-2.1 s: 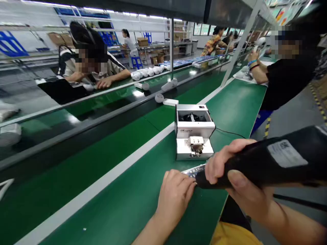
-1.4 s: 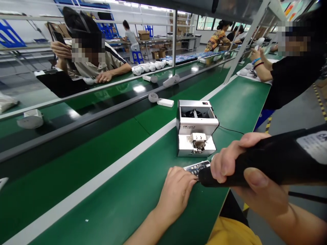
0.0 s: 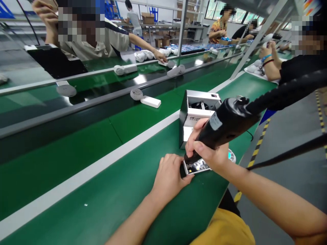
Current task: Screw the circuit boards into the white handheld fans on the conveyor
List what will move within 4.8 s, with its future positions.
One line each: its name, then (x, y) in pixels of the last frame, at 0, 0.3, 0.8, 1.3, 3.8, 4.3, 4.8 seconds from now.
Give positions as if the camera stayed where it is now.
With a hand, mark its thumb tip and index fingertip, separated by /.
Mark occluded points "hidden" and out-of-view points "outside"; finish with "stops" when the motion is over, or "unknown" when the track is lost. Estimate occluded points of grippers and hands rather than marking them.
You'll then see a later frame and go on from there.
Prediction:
black electric screwdriver: (220, 127) (296, 115) (279, 141) hidden hidden (254, 160) (253, 159)
white handheld fan: (203, 164) (221, 157) (211, 162) (194, 168) hidden hidden hidden
white handheld fan: (146, 99) (146, 99) (146, 99) (146, 99) (40, 143) outside (173, 196)
left hand: (189, 176)/(184, 162) (190, 175)/(190, 161) (190, 175)/(190, 161) (191, 175)/(190, 161) (96, 137)/(96, 131) (6, 158)/(2, 154) (147, 198)/(145, 181)
right hand: (189, 146)/(197, 130) (253, 117)/(269, 107) (236, 150)/(242, 135) unknown

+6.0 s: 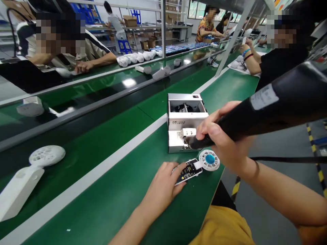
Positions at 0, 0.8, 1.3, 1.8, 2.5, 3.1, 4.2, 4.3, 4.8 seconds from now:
black electric screwdriver: (258, 110) (233, 130) (260, 118) (263, 144) (260, 167) (256, 110) (205, 137) (243, 125) (253, 112)
left hand: (182, 183)/(187, 165) (182, 183)/(187, 170) (182, 183)/(187, 170) (182, 182)/(187, 169) (183, 183)/(187, 170) (182, 181)/(180, 167) stops
right hand: (207, 125)/(222, 115) (198, 144)/(207, 133) (226, 122)/(244, 102) (223, 153)/(233, 135) (211, 177)/(224, 158) (211, 117)/(222, 111) (176, 153)/(186, 135) (198, 140)/(211, 122) (207, 126)/(220, 116)

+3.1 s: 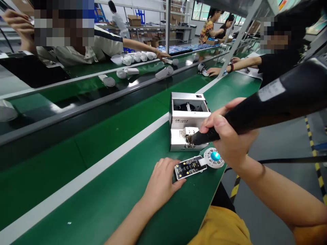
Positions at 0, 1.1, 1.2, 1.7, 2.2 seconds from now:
black electric screwdriver: (261, 108) (209, 134) (247, 122) (258, 109) (233, 157)
white handheld fan: (199, 163) (194, 169) (198, 166) (201, 165) (185, 169)
right hand: (215, 115)/(227, 109) (179, 149)/(189, 131) (202, 137)/(215, 119) (211, 123)/(224, 113) (196, 170)/(204, 151)

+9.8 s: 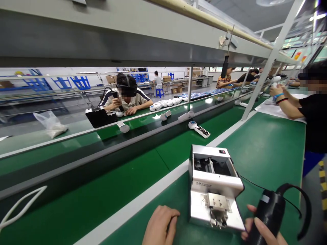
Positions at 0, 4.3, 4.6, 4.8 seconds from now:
white handheld fan: (199, 129) hidden outside outside

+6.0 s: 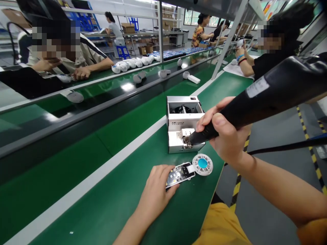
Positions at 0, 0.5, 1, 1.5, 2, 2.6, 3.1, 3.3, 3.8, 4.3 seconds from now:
black electric screwdriver: (250, 102) (237, 123) (223, 132) (212, 133) (242, 102) (236, 151) (244, 135) (247, 128) (240, 115) (207, 141)
white handheld fan: (189, 170) (189, 171) (187, 173) (187, 173) (190, 171) (186, 172) (187, 173) (188, 169) (198, 168) (192, 173)
left hand: (175, 182)/(176, 168) (177, 184)/(176, 168) (178, 185)/(177, 169) (179, 185)/(177, 170) (177, 185)/(176, 169) (179, 185)/(177, 169) (178, 187)/(176, 168) (171, 187)/(169, 171) (179, 186)/(177, 171) (182, 186)/(177, 170)
right hand: (213, 113)/(219, 112) (206, 138)/(212, 120) (198, 144)/(203, 133) (187, 146)/(193, 133) (206, 117)/(213, 110) (209, 165)/(212, 148) unknown

